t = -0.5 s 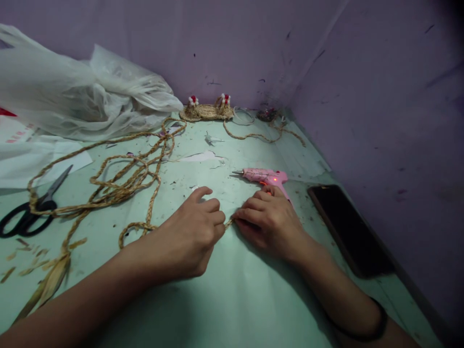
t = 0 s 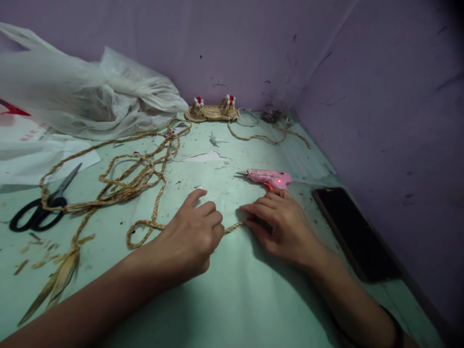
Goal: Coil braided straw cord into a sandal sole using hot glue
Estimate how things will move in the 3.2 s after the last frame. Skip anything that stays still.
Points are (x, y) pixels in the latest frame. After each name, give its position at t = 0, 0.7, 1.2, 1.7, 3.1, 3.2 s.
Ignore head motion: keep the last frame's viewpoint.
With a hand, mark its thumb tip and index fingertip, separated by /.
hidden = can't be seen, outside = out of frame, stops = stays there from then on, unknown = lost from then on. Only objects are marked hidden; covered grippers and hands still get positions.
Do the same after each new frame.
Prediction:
long braided straw cord: (233, 227) (221, 231) (202, 233) (196, 234) (194, 195) (191, 190)
left hand: (209, 234)/(216, 237) (216, 233)/(215, 234) (181, 228)/(184, 232) (172, 237)/(182, 241) (179, 206)/(178, 216) (176, 199)/(174, 211)
right hand: (250, 221)/(240, 217) (226, 236)/(225, 236) (215, 242)/(215, 233) (208, 233)/(201, 232) (266, 203)/(263, 206) (265, 198)/(256, 194)

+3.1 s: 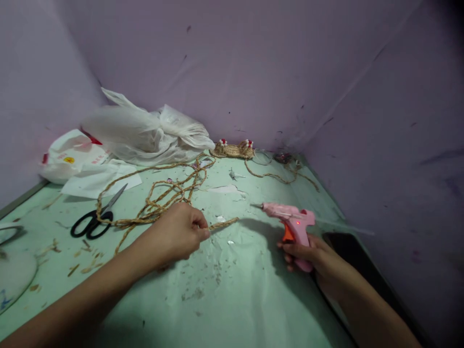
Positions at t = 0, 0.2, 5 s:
pink hot glue gun: (294, 221) (289, 218) (270, 254)
right hand: (282, 240)/(278, 243) (283, 236)/(273, 230) (273, 265)/(255, 236)

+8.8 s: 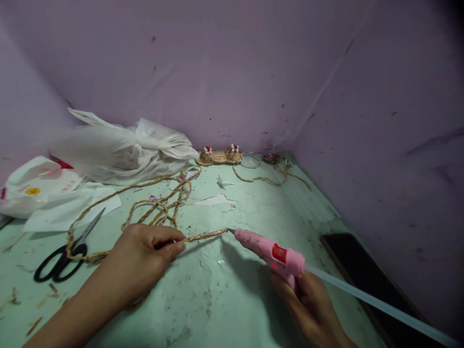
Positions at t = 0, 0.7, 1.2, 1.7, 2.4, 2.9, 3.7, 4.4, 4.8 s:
long braided straw cord: (204, 235) (204, 233) (219, 258) (222, 240) (233, 251) (232, 252) (222, 261) (233, 251) (227, 267)
pink hot glue gun: (275, 254) (280, 230) (283, 214) (275, 221) stops
left hand: (184, 244)/(183, 254) (184, 241)/(183, 249) (198, 261)/(195, 271) (202, 249)/(201, 261) (217, 270)/(223, 286) (216, 279)/(221, 283) (205, 273)/(211, 281) (227, 304)/(227, 327) (216, 289)/(208, 317)

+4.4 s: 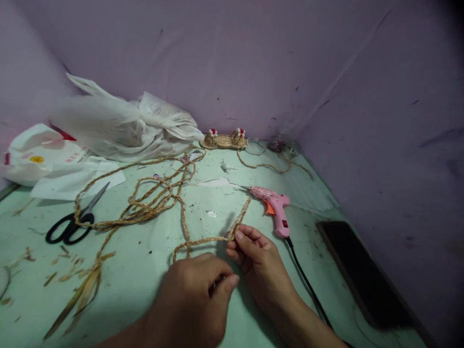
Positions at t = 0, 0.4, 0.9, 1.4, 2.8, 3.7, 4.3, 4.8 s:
long braided straw cord: (235, 227) (228, 241) (225, 247) (220, 249) (225, 249) (217, 254) (218, 256) (220, 251)
left hand: (227, 271)/(226, 289) (217, 259)/(208, 281) (198, 270)/(204, 279) (183, 256)/(198, 249) (193, 261)/(204, 262) (195, 256)/(202, 260) (188, 268)/(196, 273) (207, 265)/(216, 265)
right hand: (234, 232)/(236, 230) (221, 247)/(227, 256) (254, 252)/(244, 255) (238, 247)/(228, 246) unknown

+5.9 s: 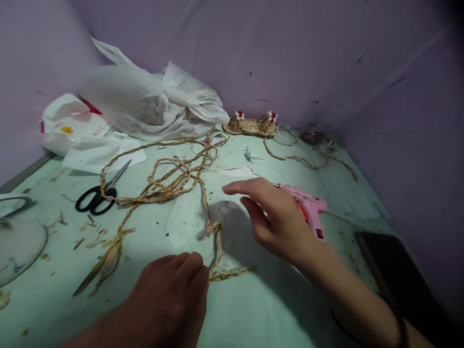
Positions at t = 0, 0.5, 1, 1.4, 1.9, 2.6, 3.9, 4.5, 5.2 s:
long braided straw cord: (221, 274) (210, 278) (215, 257) (214, 258) (213, 258) (219, 258) (217, 259) (226, 259) (235, 257)
left hand: (197, 283)/(199, 300) (187, 286)/(186, 303) (192, 264)/(191, 277) (192, 264)/(191, 277) (191, 264)/(188, 277) (191, 263)/(187, 276) (192, 261)/(187, 277) (204, 264)/(214, 272) (213, 263)/(212, 276)
right hand: (247, 202)/(222, 196) (233, 145)/(236, 154) (309, 154)/(305, 155) (235, 224)/(223, 235) (241, 236)/(239, 246) (256, 249)/(237, 248) (248, 259)/(235, 256) (249, 261)/(235, 257) (260, 258)/(246, 232)

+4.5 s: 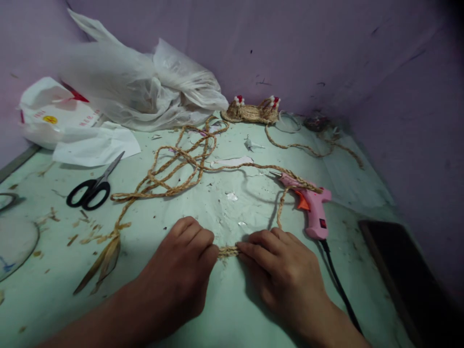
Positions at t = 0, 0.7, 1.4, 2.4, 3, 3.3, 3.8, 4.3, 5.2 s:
right hand: (251, 253)/(237, 249) (263, 250)/(248, 223) (265, 250)/(247, 249) (255, 255)/(243, 251) (250, 253)/(245, 251) (242, 256)/(228, 244) (243, 256)/(228, 259) (231, 260)/(223, 262) (226, 263)/(221, 268)

